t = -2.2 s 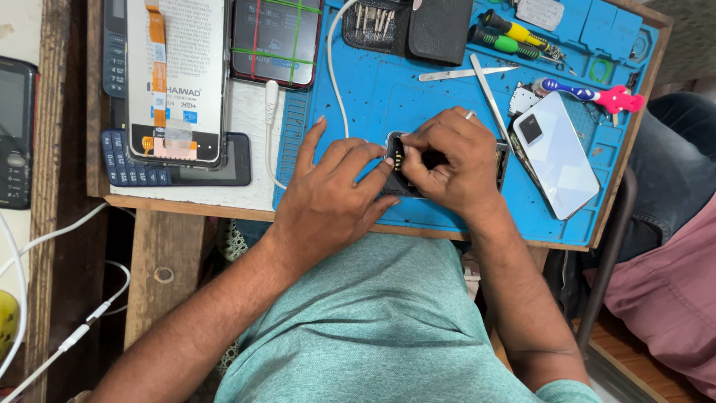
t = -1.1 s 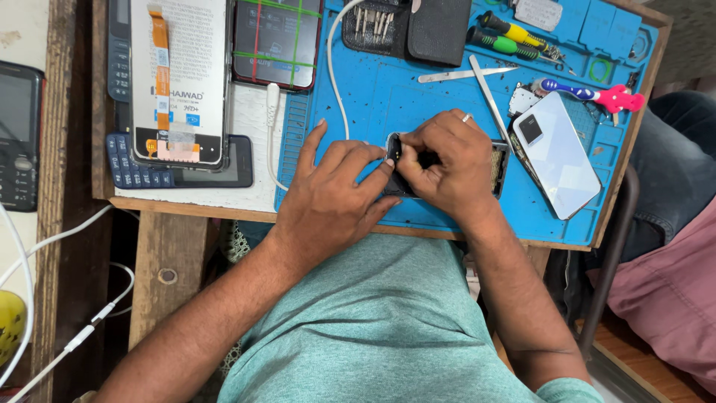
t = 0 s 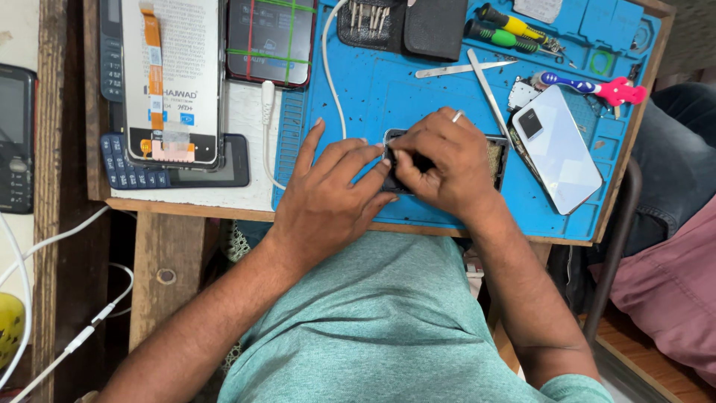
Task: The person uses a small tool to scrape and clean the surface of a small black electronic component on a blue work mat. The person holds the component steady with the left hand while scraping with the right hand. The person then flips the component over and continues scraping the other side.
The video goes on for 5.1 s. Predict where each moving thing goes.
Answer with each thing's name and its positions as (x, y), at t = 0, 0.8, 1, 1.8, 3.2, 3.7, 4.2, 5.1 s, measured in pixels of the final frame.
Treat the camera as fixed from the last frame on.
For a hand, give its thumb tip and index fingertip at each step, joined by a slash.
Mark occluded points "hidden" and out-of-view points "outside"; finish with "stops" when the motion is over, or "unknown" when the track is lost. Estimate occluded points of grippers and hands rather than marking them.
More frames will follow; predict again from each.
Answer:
left hand: (392, 202)/(385, 169) (395, 203)/(386, 99) (393, 202)/(389, 93) (399, 203)/(388, 86) (401, 201)/(392, 93) stops
right hand: (400, 153)/(398, 146) (404, 145)/(407, 140) (396, 147)/(400, 140) (410, 140)/(412, 130) (402, 155)/(408, 152) (401, 153)/(403, 153) (398, 162)/(402, 159) (397, 159)/(402, 156)

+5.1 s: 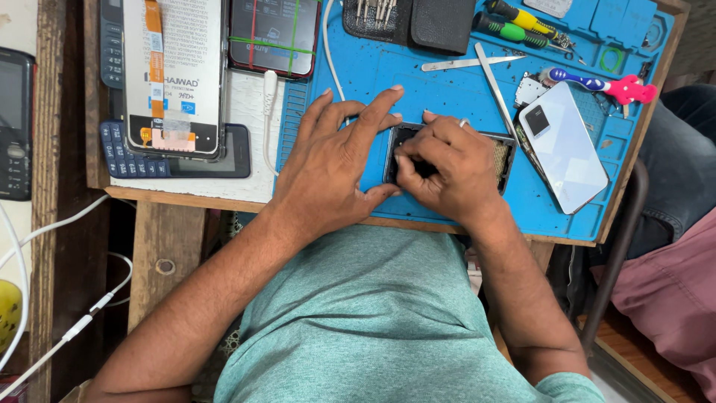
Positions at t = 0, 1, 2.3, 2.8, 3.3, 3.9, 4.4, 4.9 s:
left hand: (398, 197)/(396, 90) (397, 196)/(394, 89) (392, 190)/(398, 94) (393, 190)/(403, 98) (393, 191)/(405, 102) (394, 192)/(400, 100) stops
right hand: (401, 154)/(405, 151) (403, 152)/(405, 151) (400, 178)/(398, 177) (400, 179)/(401, 176) (398, 180)/(396, 175) (398, 162)/(398, 157) (395, 182)/(398, 180) (394, 168)/(397, 163)

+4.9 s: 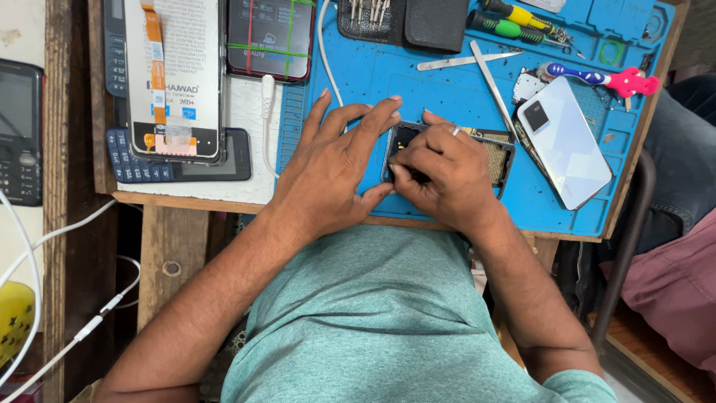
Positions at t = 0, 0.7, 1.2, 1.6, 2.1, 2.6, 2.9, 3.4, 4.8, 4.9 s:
left hand: (393, 193)/(395, 99) (392, 190)/(394, 101) (392, 192)/(394, 102) (392, 191)/(394, 102) (392, 192)/(395, 102) (396, 196)/(395, 103) (397, 195)/(395, 100) (394, 193)/(396, 99) (392, 179)/(415, 68) (387, 171)/(419, 66)
right hand: (395, 168)/(397, 163) (392, 166)/(396, 164) (392, 175)/(398, 174) (395, 175)/(399, 173) (394, 178)/(396, 173) (401, 150)/(407, 145) (398, 166)/(401, 161) (396, 181)/(398, 176) (441, 130)/(432, 108) (431, 134)/(422, 123)

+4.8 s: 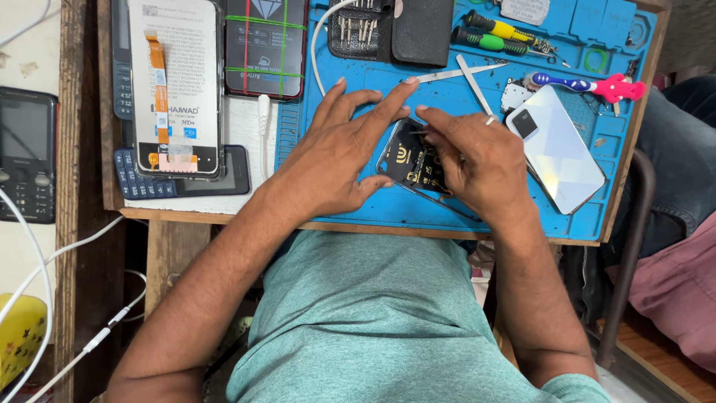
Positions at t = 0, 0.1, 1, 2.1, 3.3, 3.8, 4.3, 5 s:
black and gold printed sheet: (442, 171) (440, 173) (449, 158) stops
left hand: (389, 188)/(406, 82) (385, 181)/(409, 80) (383, 170)/(428, 96) (386, 174)/(421, 86) (388, 178)/(418, 92) (393, 175)/(419, 87) (389, 178)/(417, 86) (387, 176)/(415, 88)
right hand: (436, 140)/(425, 119) (425, 144)/(416, 133) (393, 162)/(397, 154) (395, 164)/(397, 159) (395, 167)/(390, 164) (393, 165)/(411, 164) (395, 163)/(421, 170) (393, 163)/(412, 170)

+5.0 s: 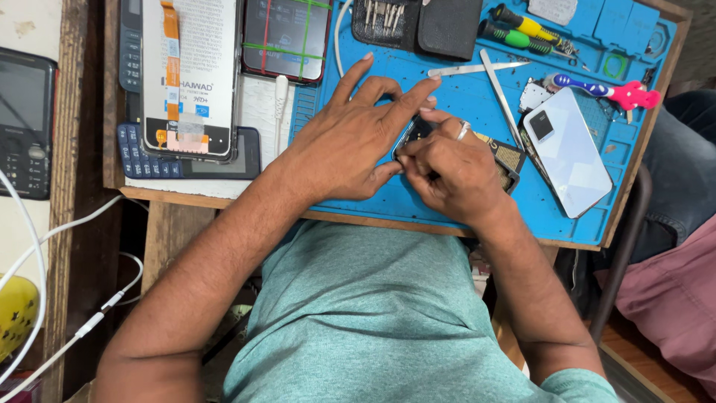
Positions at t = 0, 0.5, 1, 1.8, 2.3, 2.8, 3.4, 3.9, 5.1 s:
small thin scraping tool: hidden hidden hidden (414, 129) hidden hidden (401, 161) (402, 161) (406, 155)
left hand: (392, 169)/(430, 80) (401, 170)/(435, 72) (398, 171)/(434, 75) (399, 174)/(432, 80) (398, 179)/(434, 82) (401, 181)/(439, 82) (396, 176)/(442, 88) stops
right hand: (401, 156)/(421, 165) (399, 160)/(425, 171) (399, 166)/(419, 171) (430, 145)/(425, 126) (433, 153)/(425, 143) (415, 152)/(423, 134) (400, 163)/(411, 157) (404, 163)/(415, 158) (406, 151)/(430, 154)

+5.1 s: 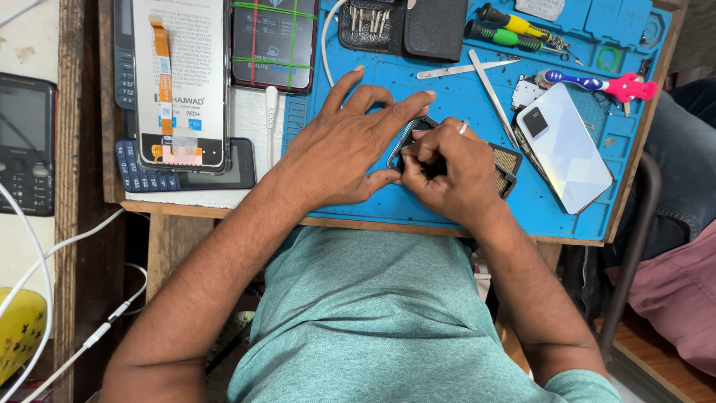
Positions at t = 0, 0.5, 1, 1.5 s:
dark phone frame: (454, 165) (453, 164) (442, 163) (401, 150)
small thin scraping tool: (403, 157) (407, 157) (470, 156) (475, 170)
left hand: (391, 180)/(426, 95) (393, 186)/(428, 101) (381, 205)/(379, 153) (390, 238)/(349, 193)
right hand: (403, 153)/(426, 155) (411, 164)/(426, 161) (490, 154)/(482, 147) (486, 170)/(487, 167)

